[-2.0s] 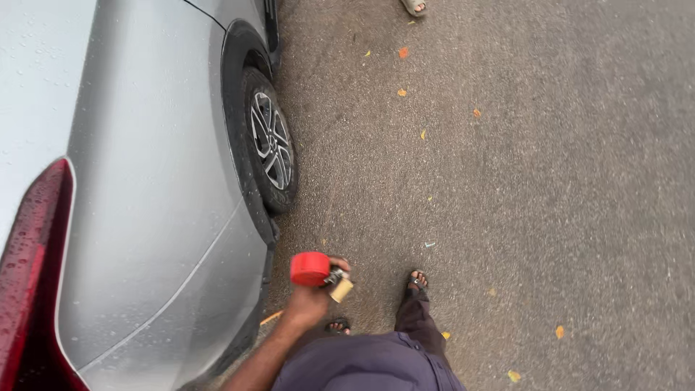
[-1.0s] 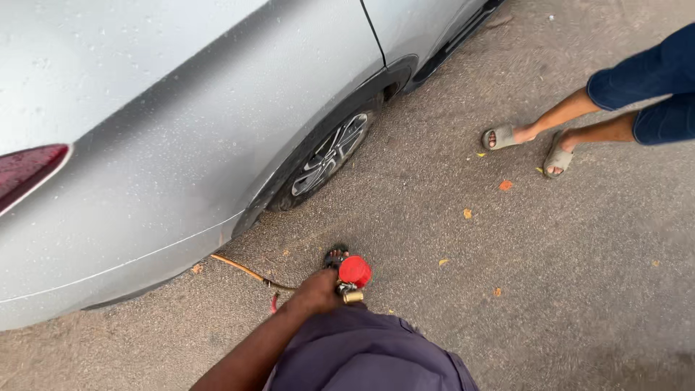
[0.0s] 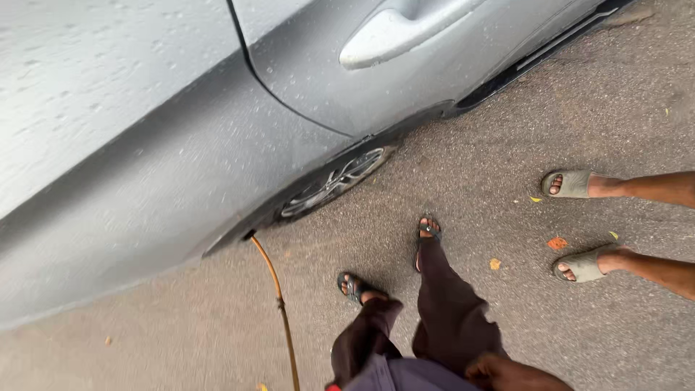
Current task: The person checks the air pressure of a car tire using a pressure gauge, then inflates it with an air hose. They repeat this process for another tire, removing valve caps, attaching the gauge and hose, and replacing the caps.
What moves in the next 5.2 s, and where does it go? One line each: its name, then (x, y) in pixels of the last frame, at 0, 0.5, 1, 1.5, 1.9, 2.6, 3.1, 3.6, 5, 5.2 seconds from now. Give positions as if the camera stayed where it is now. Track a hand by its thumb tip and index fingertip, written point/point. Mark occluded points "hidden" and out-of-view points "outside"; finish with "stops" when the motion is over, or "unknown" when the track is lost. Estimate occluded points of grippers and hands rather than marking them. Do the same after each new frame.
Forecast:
red pressure gauge with short red hose: (333, 388) (376, 206) (375, 195) (329, 220) (321, 205) (319, 202) (322, 207) (451, 202) (464, 203) (459, 205)
long air hose with brass chuck: (288, 337) (358, 266) (392, 212) (396, 228) stops
left hand: (345, 378)/(330, 375) (387, 235)/(378, 226) (368, 205)/(366, 184) (314, 224)/(315, 218) (308, 210)/(307, 207) (309, 208)/(307, 205) (314, 212)/(312, 208) (391, 212)/(391, 202) (365, 154)/(365, 154) (358, 156)/(362, 155)
right hand: (463, 364)/(476, 371) (367, 275)/(364, 259) (379, 219)/(381, 223) (368, 171)/(362, 171) (364, 153)/(359, 155) (360, 158)/(358, 159) (345, 204)/(348, 192) (394, 208)/(391, 204) (448, 205)/(436, 206) (445, 206)/(432, 206)

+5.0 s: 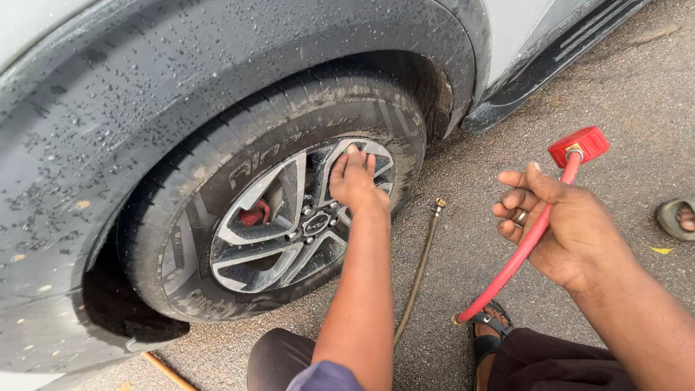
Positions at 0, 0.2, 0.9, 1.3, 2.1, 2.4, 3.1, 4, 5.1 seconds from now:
red pressure gauge with short red hose: (577, 148) (567, 150) (584, 150) (582, 152) (571, 149) (569, 151) (565, 154) (542, 156) (537, 156)
left hand: (352, 152)/(352, 155) (339, 154)/(346, 152) (335, 152)/(342, 148) (344, 152)/(353, 154) (335, 158)/(345, 152) (335, 155)/(344, 150) (339, 151)/(345, 146) (351, 153)/(346, 156) (347, 152)/(355, 155)
right hand: (536, 166)/(505, 183) (530, 165)/(499, 181) (529, 168)/(495, 184) (515, 170)/(484, 185) (517, 169)/(484, 185) (515, 170)/(482, 187) (513, 172)/(478, 188) stops

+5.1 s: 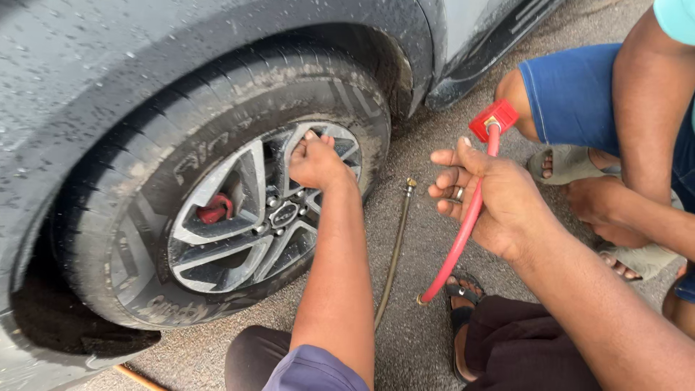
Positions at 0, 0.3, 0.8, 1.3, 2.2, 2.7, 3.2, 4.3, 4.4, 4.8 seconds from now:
red pressure gauge with short red hose: (493, 122) (505, 120) (496, 119) (529, 115) (483, 125) (453, 125) (460, 221) (484, 215) (481, 215) (476, 246)
left hand: (307, 132)/(315, 136) (303, 128)/(311, 126) (304, 133)/(308, 129) (301, 137)/(308, 138) (303, 135)/(310, 129) (298, 130)/(308, 122) (300, 133)/(309, 136) unknown
right hand: (466, 140)/(438, 161) (472, 139)/(443, 160) (466, 137)/(440, 157) (478, 135)/(447, 156) (453, 138)/(427, 161) (434, 137)/(412, 161) (435, 159)/(430, 171) (476, 161)/(460, 172) (474, 161)/(456, 172) (479, 172)/(458, 162)

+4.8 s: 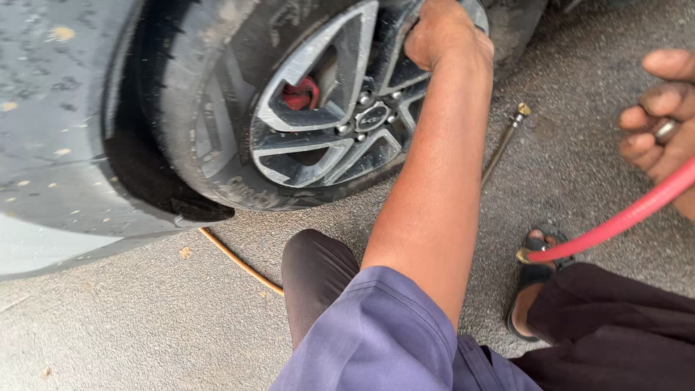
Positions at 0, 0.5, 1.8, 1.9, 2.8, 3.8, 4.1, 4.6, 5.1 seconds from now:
red pressure gauge with short red hose: (641, 209) (655, 203) (633, 218) (632, 219) outside (462, 53) (260, 57) (277, 90) (275, 87)
small green valve cap: hidden hidden hidden hidden (424, 11) outside outside (441, 10) (441, 7)
left hand: (436, 3)/(443, 15) (437, 8)/(448, 3) outside/(458, 18) outside/(457, 19) (424, 12)/(440, 6) (455, 61)/(458, 58) (334, 100)/(294, 35) (303, 80)/(279, 43) (304, 82)/(278, 48)
right hand: outside/(669, 83) outside/(674, 67) unknown

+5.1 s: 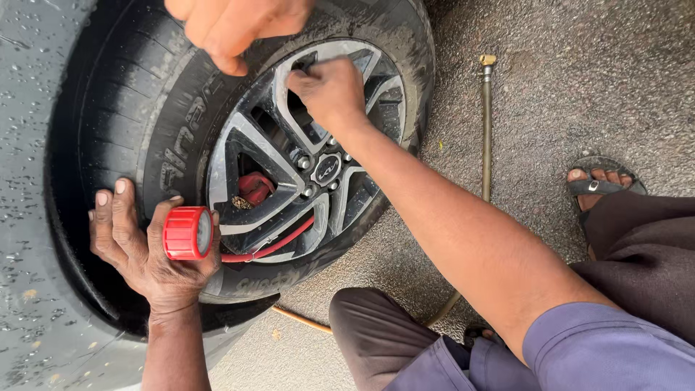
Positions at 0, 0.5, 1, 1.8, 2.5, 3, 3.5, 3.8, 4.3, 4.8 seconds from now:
right hand: (290, 72)/(308, 90) (302, 65)/(296, 80) (294, 66)/(302, 86) (295, 67)/(297, 83) (291, 72)/(302, 82) (303, 65)/(304, 79) (294, 74)/(306, 85) (308, 65)/(304, 83) (301, 69)/(307, 83) (310, 66)/(303, 84)

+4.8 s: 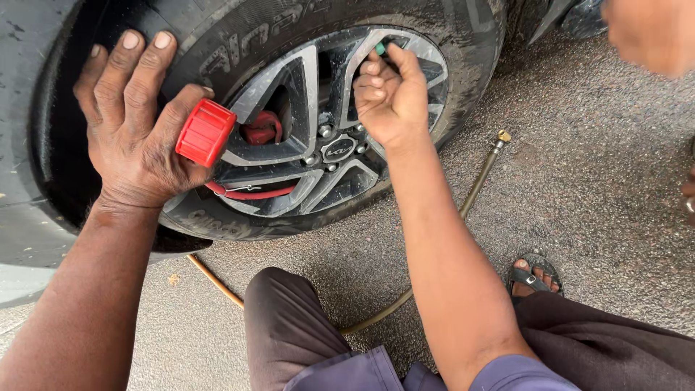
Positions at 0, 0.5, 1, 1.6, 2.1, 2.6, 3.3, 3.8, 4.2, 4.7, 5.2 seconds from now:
left hand: (220, 127)/(200, 95) (222, 128)/(202, 97) (225, 130)/(202, 94) (228, 135)/(201, 96) (217, 127)/(198, 100) (216, 127)/(199, 101) (237, 146)/(200, 97) (234, 134)/(202, 96) (220, 125)/(201, 96) (217, 118)/(198, 91) (215, 121)/(196, 89)

